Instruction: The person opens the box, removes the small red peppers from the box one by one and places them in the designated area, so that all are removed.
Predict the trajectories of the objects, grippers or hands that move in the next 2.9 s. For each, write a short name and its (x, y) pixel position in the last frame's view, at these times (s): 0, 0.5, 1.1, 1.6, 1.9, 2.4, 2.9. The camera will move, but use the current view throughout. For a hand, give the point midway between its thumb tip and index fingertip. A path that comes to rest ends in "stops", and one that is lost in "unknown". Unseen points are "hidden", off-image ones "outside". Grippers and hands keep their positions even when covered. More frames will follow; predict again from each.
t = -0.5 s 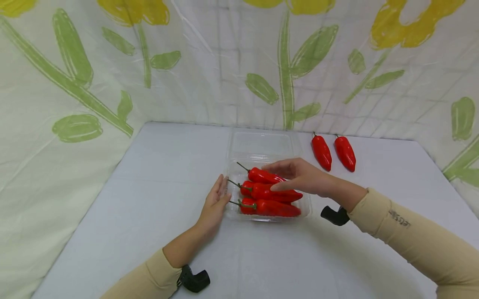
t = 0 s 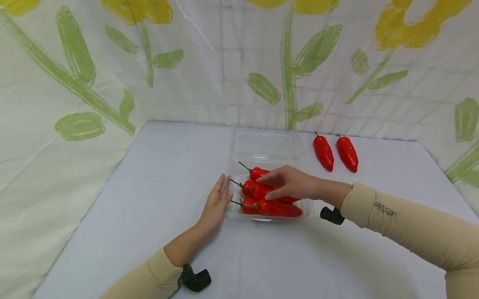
red pepper: (268, 192) (266, 192) (269, 186) (271, 187) (277, 182) (294, 175) (312, 169)
right hand: (258, 189) (260, 192) (261, 189) (260, 185) (265, 179) (284, 170) (304, 160)

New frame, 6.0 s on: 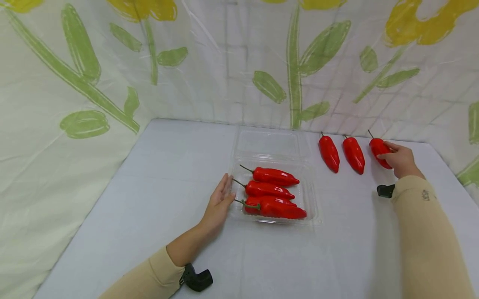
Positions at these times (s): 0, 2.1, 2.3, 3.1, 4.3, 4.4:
right hand: (381, 149) (399, 146) unknown

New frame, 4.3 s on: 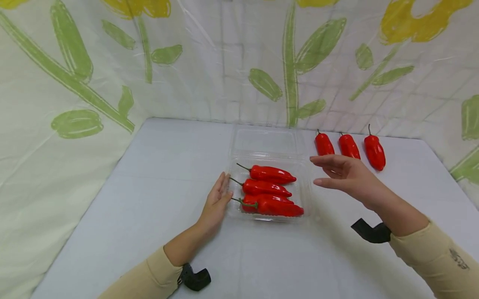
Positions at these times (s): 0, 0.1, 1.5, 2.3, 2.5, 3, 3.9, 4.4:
red pepper: (280, 208) (280, 208) (280, 208) (276, 208) (276, 208) (275, 208) (274, 200) (280, 192)
right hand: (311, 170) (308, 173) (271, 198) (266, 206) (265, 207) (267, 209) (267, 202) (272, 192)

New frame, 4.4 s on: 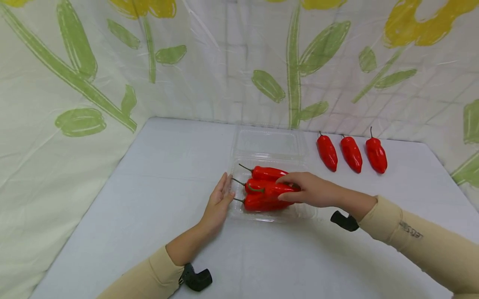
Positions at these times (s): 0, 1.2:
red pepper: (282, 194) (314, 178)
right hand: (275, 193) (310, 173)

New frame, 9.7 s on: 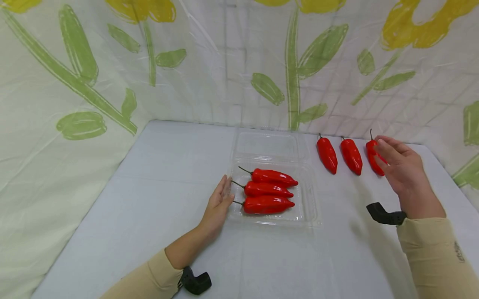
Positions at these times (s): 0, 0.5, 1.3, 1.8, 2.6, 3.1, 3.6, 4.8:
right hand: (374, 136) (343, 145) (303, 165) (280, 174) (253, 183) (244, 196) (247, 205) (254, 208)

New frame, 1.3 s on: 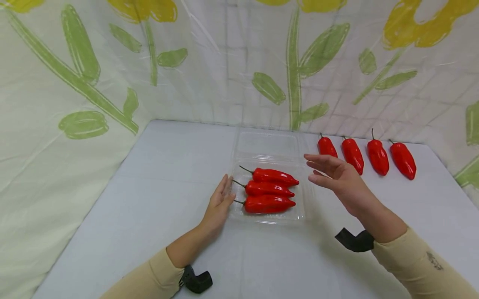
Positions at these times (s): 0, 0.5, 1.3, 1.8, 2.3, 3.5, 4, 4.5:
red pepper: (269, 204) (269, 204) (269, 204) (269, 204) (267, 207) (267, 204) (270, 191) (279, 186)
right hand: (304, 165) (281, 173) (254, 183) (245, 196) (247, 204) (255, 207) (261, 193) (271, 182)

